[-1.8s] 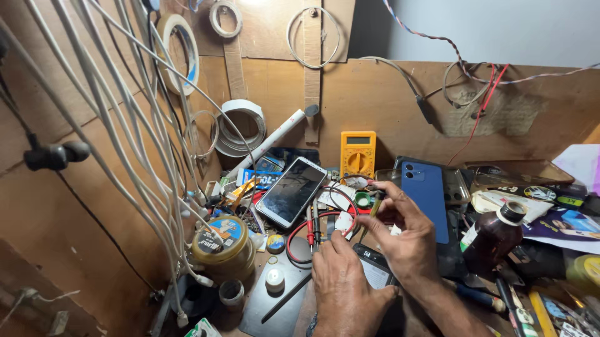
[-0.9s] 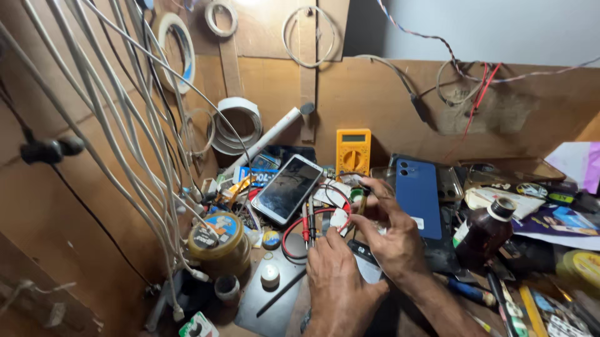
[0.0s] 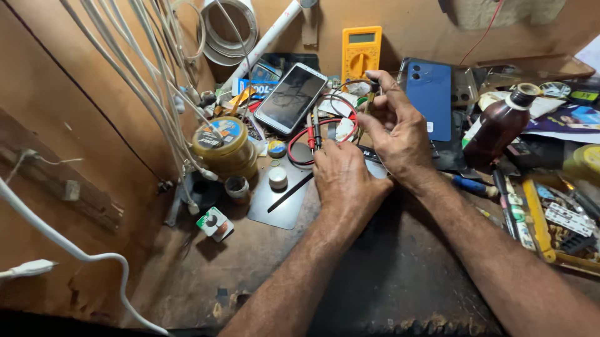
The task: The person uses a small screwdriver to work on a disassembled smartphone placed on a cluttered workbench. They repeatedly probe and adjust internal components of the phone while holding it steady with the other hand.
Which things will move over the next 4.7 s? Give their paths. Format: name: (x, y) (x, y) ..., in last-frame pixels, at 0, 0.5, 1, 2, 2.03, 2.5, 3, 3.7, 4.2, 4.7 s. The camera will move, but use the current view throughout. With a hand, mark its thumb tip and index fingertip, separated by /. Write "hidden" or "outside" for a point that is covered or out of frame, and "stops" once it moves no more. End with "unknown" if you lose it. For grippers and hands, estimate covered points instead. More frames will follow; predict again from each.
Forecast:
small brass-colored screwdriver: (366, 112) (366, 116) (367, 115) (365, 112) (366, 114) (371, 112) (382, 104) (415, 123) (425, 125) (429, 125)
black disassembled smartphone: (366, 190) (364, 184) (364, 186) (361, 194) (363, 194) (363, 194) (360, 193) (379, 187) stops
left hand: (388, 178)/(349, 155) (395, 183)/(348, 153) (387, 181)/(347, 152) (340, 159)/(339, 158) (340, 159)/(339, 158) (338, 158)/(338, 158) (338, 158)/(339, 159) (377, 149)/(378, 150) (391, 154)/(385, 152) (383, 151)/(381, 161)
right hand: (357, 116)/(368, 75) (360, 113)/(371, 76) (364, 102)/(369, 73) (359, 110)/(366, 74) (360, 108)/(366, 72) (370, 101)/(377, 62) (383, 101)/(398, 57) (427, 113)/(451, 76) (434, 122)/(454, 87) (438, 118)/(461, 88)

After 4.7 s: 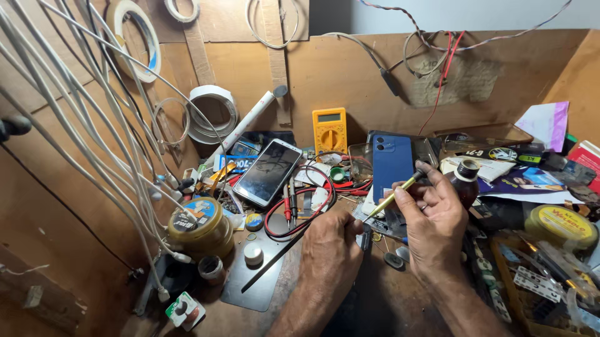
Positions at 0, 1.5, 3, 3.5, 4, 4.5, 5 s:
small brass-colored screwdriver: (392, 197) (406, 191) (365, 189) (368, 188) (366, 200) (311, 182) (315, 177)
black disassembled smartphone: (347, 276) (347, 276) (334, 255) (335, 258) (338, 257) stops
left hand: (353, 224)/(352, 233) (378, 253)/(397, 248) (364, 258)/(323, 226) (365, 256)/(323, 225) (360, 232)/(354, 215) (319, 200)/(318, 198) (321, 202)/(319, 203)
right hand: (398, 190)/(414, 163) (411, 185)/(432, 160) (363, 186)/(376, 158) (365, 188)/(381, 162) (365, 193)/(378, 169) (420, 164)/(440, 148) (431, 184)/(449, 163)

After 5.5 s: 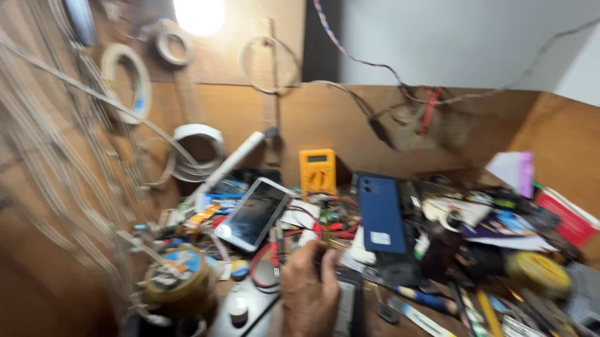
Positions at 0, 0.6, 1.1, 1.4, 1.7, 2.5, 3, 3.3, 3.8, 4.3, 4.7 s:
small brass-colored screwdriver: (324, 234) (354, 243) (369, 231) (361, 236) (364, 238) (361, 238) (360, 240) (353, 241) (353, 238) (351, 235) (364, 229)
black disassembled smartphone: (343, 309) (343, 309) (339, 320) (341, 316) (341, 316) (341, 316) (341, 316) (340, 316) (339, 318) stops
left hand: (330, 250)/(326, 250) (351, 270)/(335, 256) (369, 321)/(320, 277) (368, 320)/(320, 277) (368, 319)/(320, 279) stops
right hand: (469, 244)/(483, 219) (358, 236)/(356, 239) (365, 232)/(382, 208) (355, 242)/(377, 203) (356, 243)/(376, 208) (354, 246)/(372, 210) (351, 246)/(369, 209) (342, 248)/(358, 209) (348, 232)/(355, 201) (339, 242)/(354, 204) (366, 232)/(371, 198)

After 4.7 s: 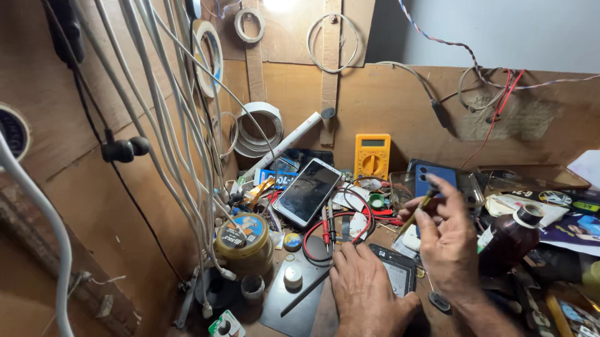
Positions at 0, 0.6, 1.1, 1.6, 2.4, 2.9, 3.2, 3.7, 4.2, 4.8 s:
small brass-colored screwdriver: (417, 210) (400, 239) (391, 239) (390, 239) (398, 238) (386, 235) (387, 236) (391, 237) (429, 245) (459, 263)
right hand: (418, 214)/(428, 179) (391, 251)/(393, 236) (388, 252)/(383, 239) (390, 251)/(384, 237) (392, 252)/(386, 231) (389, 249)/(382, 238) (390, 250)/(382, 238) (387, 250)/(383, 238) (428, 262)/(423, 244) (446, 281)/(457, 273)

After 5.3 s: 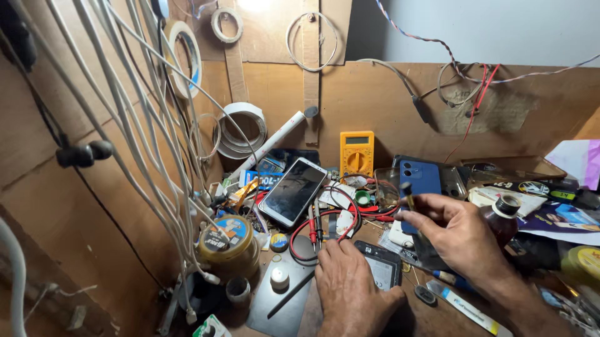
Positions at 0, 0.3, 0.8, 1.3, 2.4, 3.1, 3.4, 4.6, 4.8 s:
small brass-colored screwdriver: (411, 204) (410, 211) (405, 219) (404, 219) (398, 221) (393, 218) (396, 221) (409, 213) (408, 219)
right hand: (407, 218)/(405, 209) (403, 215)/(422, 182) (398, 224)/(415, 190) (397, 224)/(414, 191) (399, 217)/(404, 188) (389, 223)/(399, 188) (394, 212)/(400, 184) (409, 212)/(421, 177) (393, 221)/(395, 205)

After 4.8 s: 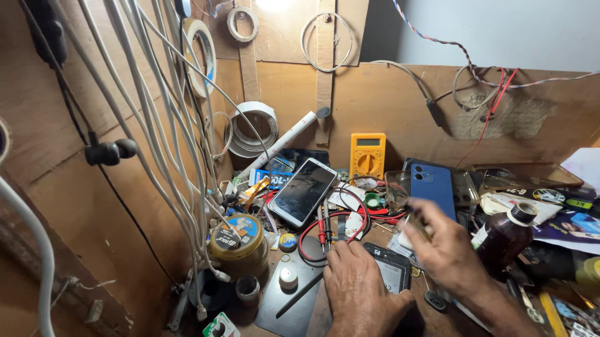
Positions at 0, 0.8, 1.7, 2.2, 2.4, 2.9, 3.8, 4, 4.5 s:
small brass-colored screwdriver: (418, 223) (392, 241) (394, 240) (410, 235) (404, 237) (399, 242) (399, 241) (398, 238) (391, 233)
right hand: (403, 225)/(405, 208) (389, 251)/(383, 239) (393, 252)/(389, 243) (398, 245)/(408, 237) (394, 250)/(399, 239) (396, 251)/(394, 240) (394, 251)/(394, 244) (393, 250)/(399, 246) (385, 248)/(397, 243)

